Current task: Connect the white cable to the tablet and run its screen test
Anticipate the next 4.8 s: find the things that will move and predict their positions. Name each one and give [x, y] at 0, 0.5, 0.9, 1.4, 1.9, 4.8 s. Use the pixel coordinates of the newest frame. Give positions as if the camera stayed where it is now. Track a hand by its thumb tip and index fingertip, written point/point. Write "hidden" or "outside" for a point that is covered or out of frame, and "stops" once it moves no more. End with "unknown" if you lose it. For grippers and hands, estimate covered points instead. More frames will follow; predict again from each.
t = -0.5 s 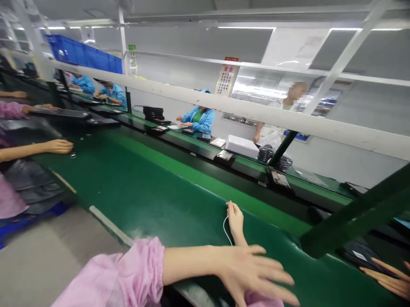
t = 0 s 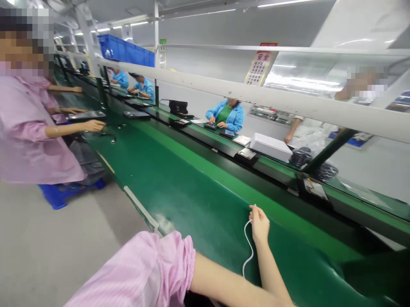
white cable with plug: [250, 244] [244, 228] [246, 263] [244, 256] [246, 256] hidden
right hand: [254, 204]/[248, 208] [253, 205]/[252, 206] [253, 205]/[252, 208] [237, 202]/[238, 205] [232, 203]/[232, 207] unknown

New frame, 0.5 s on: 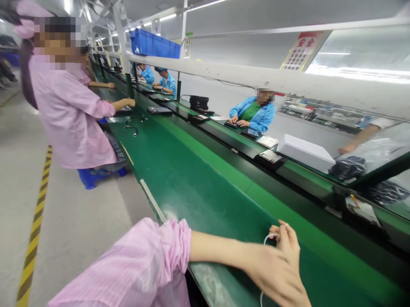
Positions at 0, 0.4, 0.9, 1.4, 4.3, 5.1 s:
white cable with plug: [265, 247] [265, 291] [266, 288] [268, 288] hidden [268, 280]
right hand: [280, 224]/[277, 223] [279, 223]/[277, 224] [259, 217]/[261, 219] [254, 216]/[252, 221] unknown

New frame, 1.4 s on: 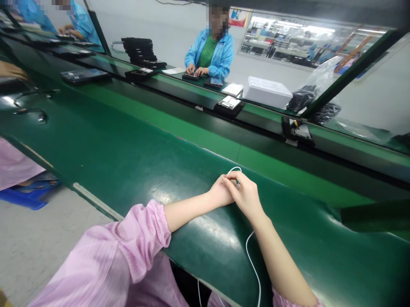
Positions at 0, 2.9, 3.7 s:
white cable with plug: [248, 243] hidden [247, 228]
left hand: [232, 188]/[235, 188] [245, 189]/[234, 188] [242, 181]/[233, 178]

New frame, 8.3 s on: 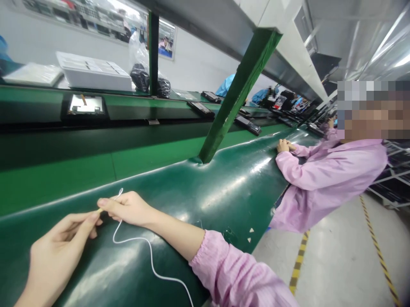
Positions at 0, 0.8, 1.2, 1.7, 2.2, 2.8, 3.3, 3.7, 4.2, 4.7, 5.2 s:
white cable with plug: [149, 246] [132, 248] [119, 239] [115, 233] [119, 233] [151, 270] [157, 269] [157, 236] [158, 242] [166, 230] [170, 225]
black tablet on a tray: hidden hidden hidden hidden hidden outside [6, 298] outside [113, 293] outside outside
left hand: [98, 215]/[99, 218] [88, 200]/[97, 203] outside unknown
right hand: [93, 203]/[106, 218] [91, 201]/[108, 197] [95, 201]/[113, 196] [99, 196]/[114, 196] [99, 196]/[108, 201] [143, 183]/[146, 187] [157, 184]/[161, 185] [154, 185]/[159, 189] [122, 193]/[133, 195] [157, 184]/[155, 189] [166, 178]/[164, 184]

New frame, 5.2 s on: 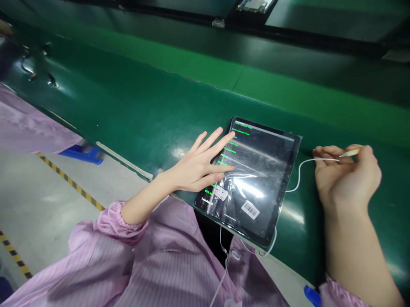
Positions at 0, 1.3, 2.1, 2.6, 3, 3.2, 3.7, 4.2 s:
black tablet on a tray: [250, 181] [250, 181] [244, 179] [237, 178] [235, 177] [232, 176] [231, 177] [240, 179]
left hand: [227, 177]/[235, 173] [225, 175]/[233, 141] [223, 218]/[206, 174] [222, 217]/[197, 173] [218, 215]/[195, 173] [215, 215]/[194, 173] [212, 216]/[190, 176] [222, 218]/[195, 174]
right hand: [361, 146]/[350, 151] [343, 134]/[337, 141] [308, 115]/[309, 124] [305, 117]/[308, 126] [302, 117]/[307, 126] [299, 117]/[305, 127] [293, 125]/[298, 132] [290, 124]/[293, 137]

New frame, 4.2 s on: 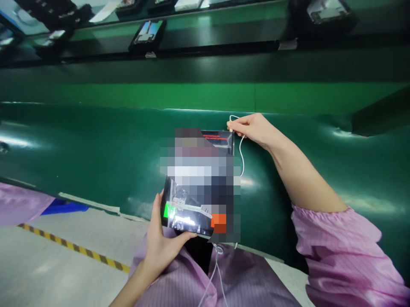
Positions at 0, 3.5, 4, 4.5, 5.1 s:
white cable with plug: [243, 169] [242, 157] [243, 159] [240, 161] [240, 158]
black tablet on a tray: [199, 183] hidden hidden [201, 190] [199, 194]

